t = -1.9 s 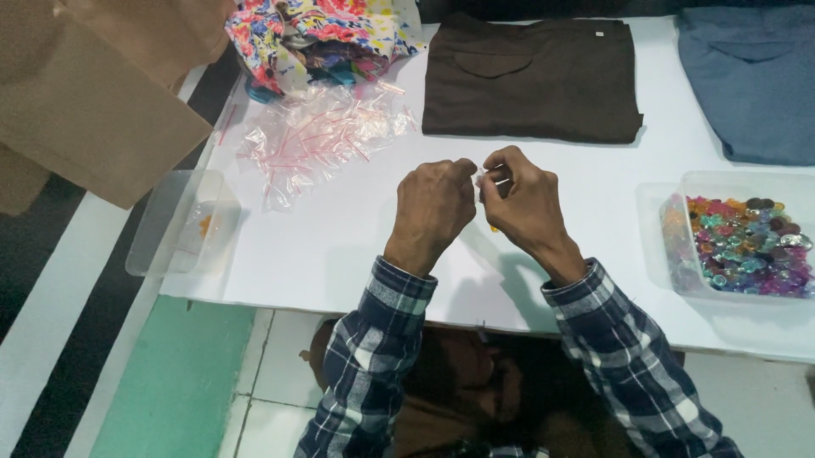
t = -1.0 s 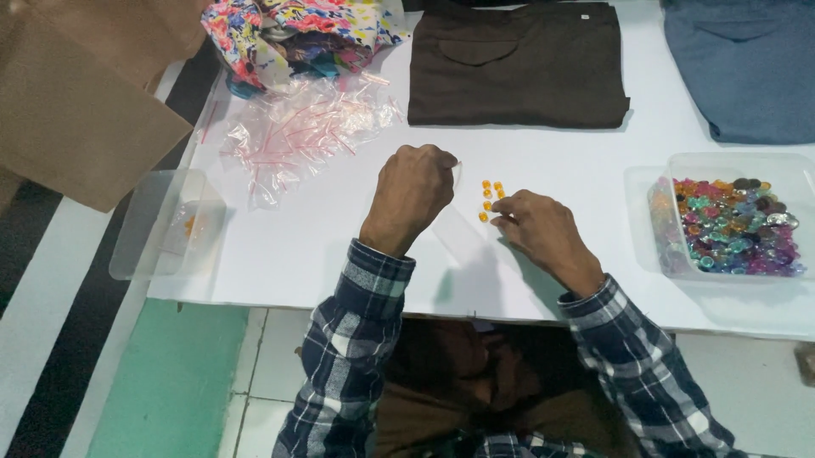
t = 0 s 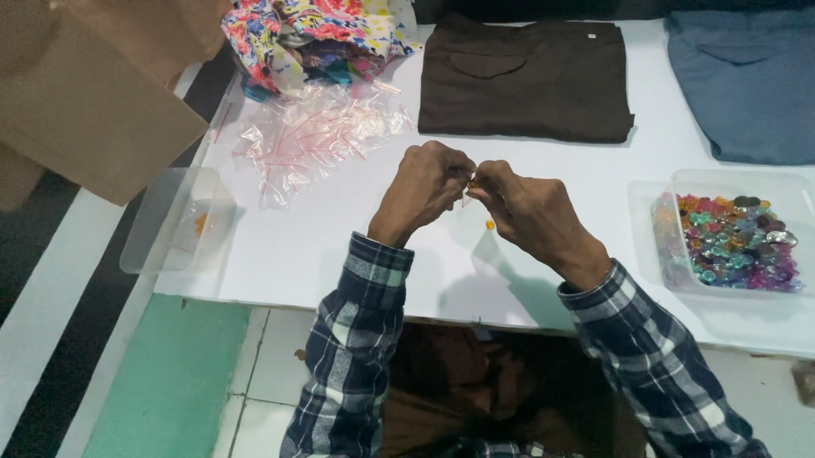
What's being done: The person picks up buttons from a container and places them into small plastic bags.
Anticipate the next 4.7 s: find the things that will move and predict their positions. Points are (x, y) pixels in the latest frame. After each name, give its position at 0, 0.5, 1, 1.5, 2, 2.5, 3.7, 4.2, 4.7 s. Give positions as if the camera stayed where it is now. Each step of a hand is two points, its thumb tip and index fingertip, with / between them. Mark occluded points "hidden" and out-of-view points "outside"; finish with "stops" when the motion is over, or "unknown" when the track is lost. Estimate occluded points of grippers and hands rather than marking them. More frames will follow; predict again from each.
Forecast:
small clear zip bag: (466, 196) (471, 203) (467, 195) (465, 196) (468, 204) (467, 208) (466, 207) (468, 215) (473, 217)
right hand: (480, 191)/(480, 178) (482, 197)/(477, 195) (520, 185)/(515, 175) (513, 216)/(511, 208) (489, 194)/(474, 182) (480, 200)/(478, 200) (485, 199)/(474, 189) stops

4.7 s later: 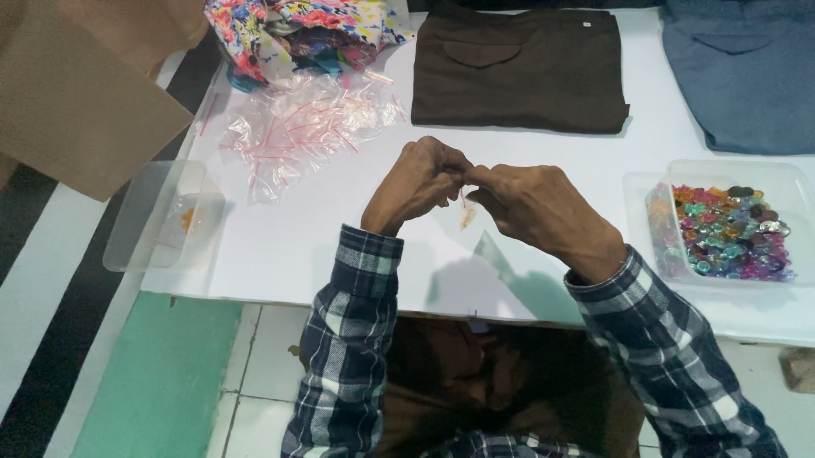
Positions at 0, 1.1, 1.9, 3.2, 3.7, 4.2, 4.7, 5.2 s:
small clear zip bag: (467, 209) (464, 203) (453, 193) (444, 201) (452, 207) (459, 210) (461, 210) (451, 207)
left hand: (461, 177)/(474, 183) (467, 176)/(480, 177) (451, 173)/(463, 169) (441, 178)/(455, 180) (452, 184)/(465, 183) (464, 182)/(482, 182) (465, 181)/(479, 180) (450, 181)/(465, 182)
right hand: (480, 192)/(469, 183) (476, 191)/(469, 191) (503, 202)/(501, 189) (516, 174)/(509, 163) (503, 184)/(503, 171) (476, 203)/(469, 203) (479, 210)/(464, 200) (490, 197)/(487, 187)

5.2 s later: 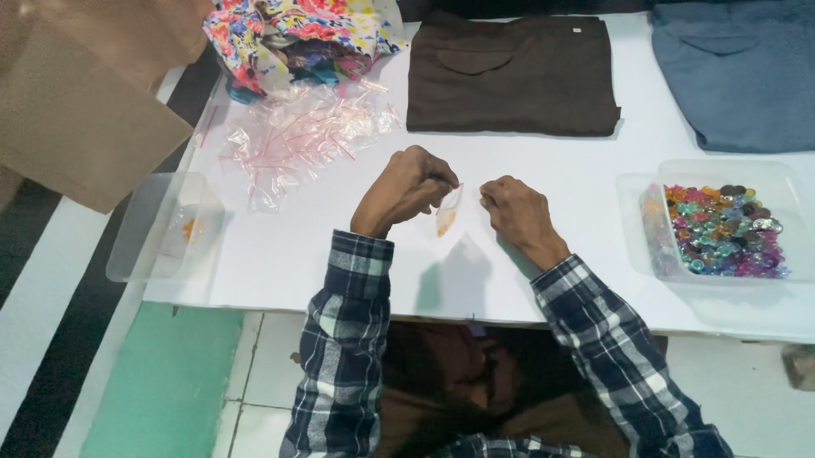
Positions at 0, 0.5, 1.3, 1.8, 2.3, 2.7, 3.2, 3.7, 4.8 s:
small clear zip bag: (447, 212) (459, 218) (454, 216) (447, 210) (446, 210) (457, 216) (461, 204) (466, 200) (486, 199)
orange button: (484, 198) (464, 201) hidden hidden hidden hidden hidden hidden hidden
left hand: (446, 187)/(460, 187) (460, 191)/(474, 195) (454, 187)/(469, 188) (447, 185)/(459, 185) (448, 185)/(459, 185) (459, 187)/(474, 188) (458, 180)/(470, 182) (466, 177)/(478, 176) (501, 201)/(480, 175)
right hand: (487, 201)/(483, 192) (472, 201)/(465, 201) (471, 216)/(460, 199) (503, 176)/(499, 165) (490, 185)/(492, 170) (467, 207)/(462, 208) (466, 214)/(467, 205) (479, 213)/(479, 208) (501, 180)/(506, 162)

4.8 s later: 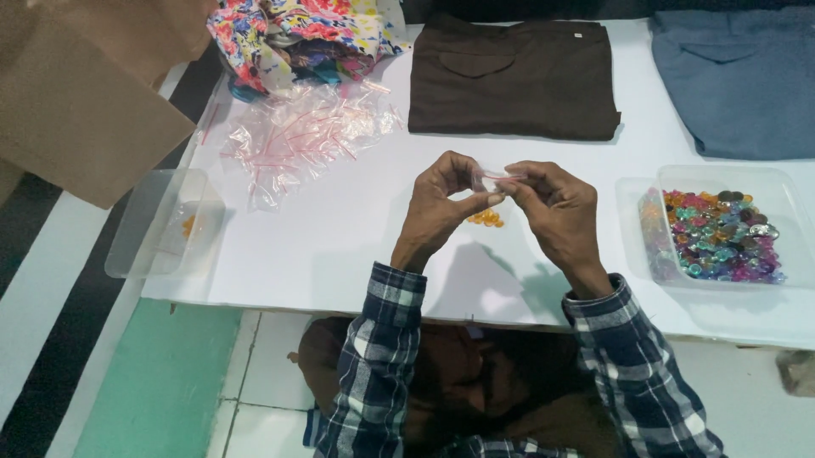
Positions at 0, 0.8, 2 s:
small clear zip bag: (488, 201) (493, 205) (372, 182)
left hand: (502, 203)/(482, 177) (485, 177)/(484, 179) (344, 200)/(349, 200)
right hand: (503, 183)/(508, 165) (499, 166)/(497, 167) (392, 187)/(396, 169)

